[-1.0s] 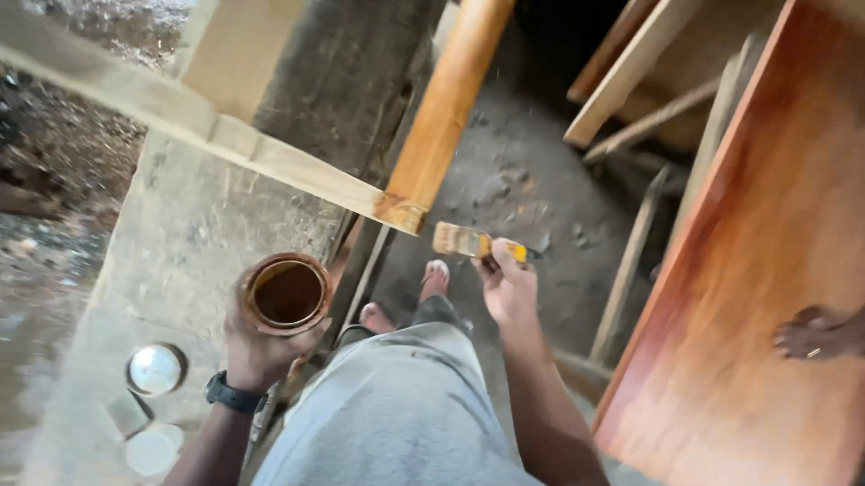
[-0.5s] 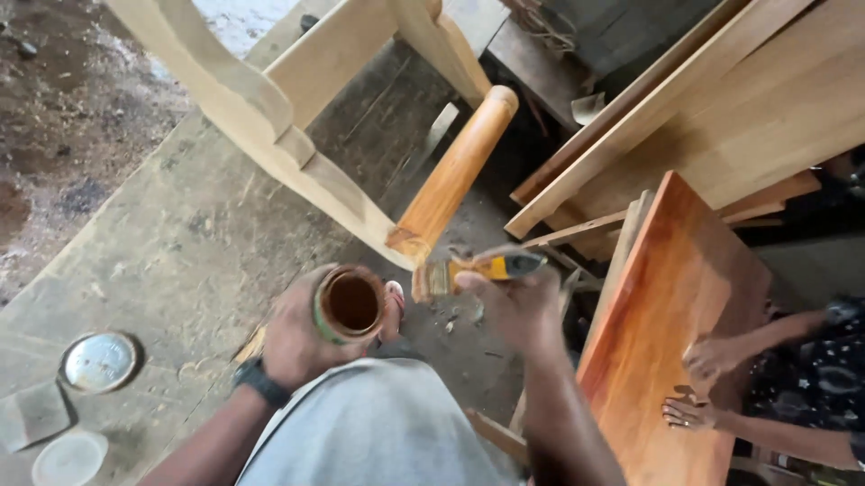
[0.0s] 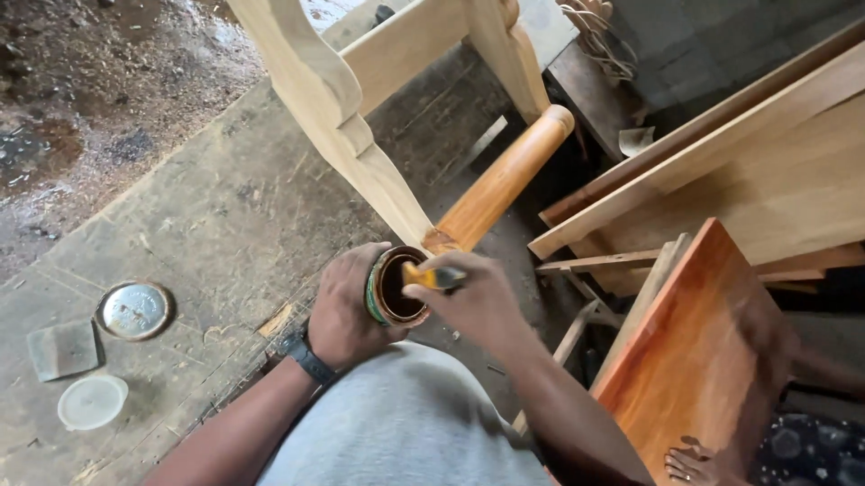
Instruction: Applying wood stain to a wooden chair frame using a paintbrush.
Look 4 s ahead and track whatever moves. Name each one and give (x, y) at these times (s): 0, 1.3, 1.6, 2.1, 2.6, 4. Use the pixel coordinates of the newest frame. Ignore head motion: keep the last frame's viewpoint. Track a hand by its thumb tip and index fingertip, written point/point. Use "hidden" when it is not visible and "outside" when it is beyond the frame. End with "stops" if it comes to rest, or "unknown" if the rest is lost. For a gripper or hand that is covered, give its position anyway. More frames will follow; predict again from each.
small can of wood stain: (399, 286) (402, 278) (389, 278) (312, 251) (283, 261) (288, 258)
yellow-handled paintbrush: (432, 277) (476, 251) (484, 243) (469, 204) (422, 174) (428, 186)
left hand: (415, 321)/(393, 248) (419, 304)/(406, 241) (396, 312)/(382, 243) (337, 284)/(299, 228) (318, 280)/(252, 241) (322, 281)/(261, 246)
right hand: (409, 290)/(420, 270) (463, 263)/(471, 259) (472, 239)/(479, 236) (464, 198)/(469, 197) (411, 174)/(416, 165) (417, 191)/(420, 183)

